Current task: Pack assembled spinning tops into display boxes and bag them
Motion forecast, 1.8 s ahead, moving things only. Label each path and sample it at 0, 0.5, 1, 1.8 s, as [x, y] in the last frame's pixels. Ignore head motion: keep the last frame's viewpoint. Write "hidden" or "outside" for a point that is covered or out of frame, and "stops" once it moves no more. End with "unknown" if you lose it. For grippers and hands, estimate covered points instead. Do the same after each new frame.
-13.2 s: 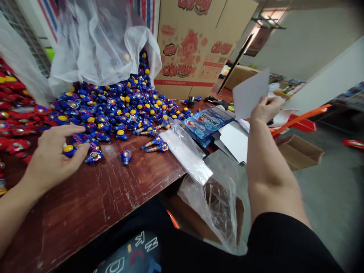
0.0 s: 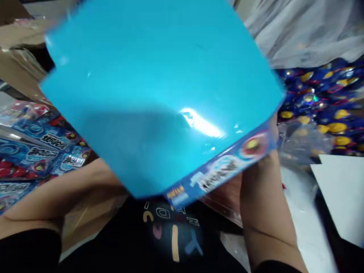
empty display box with turquoise flap: hidden [151, 129] [150, 115] [158, 121]

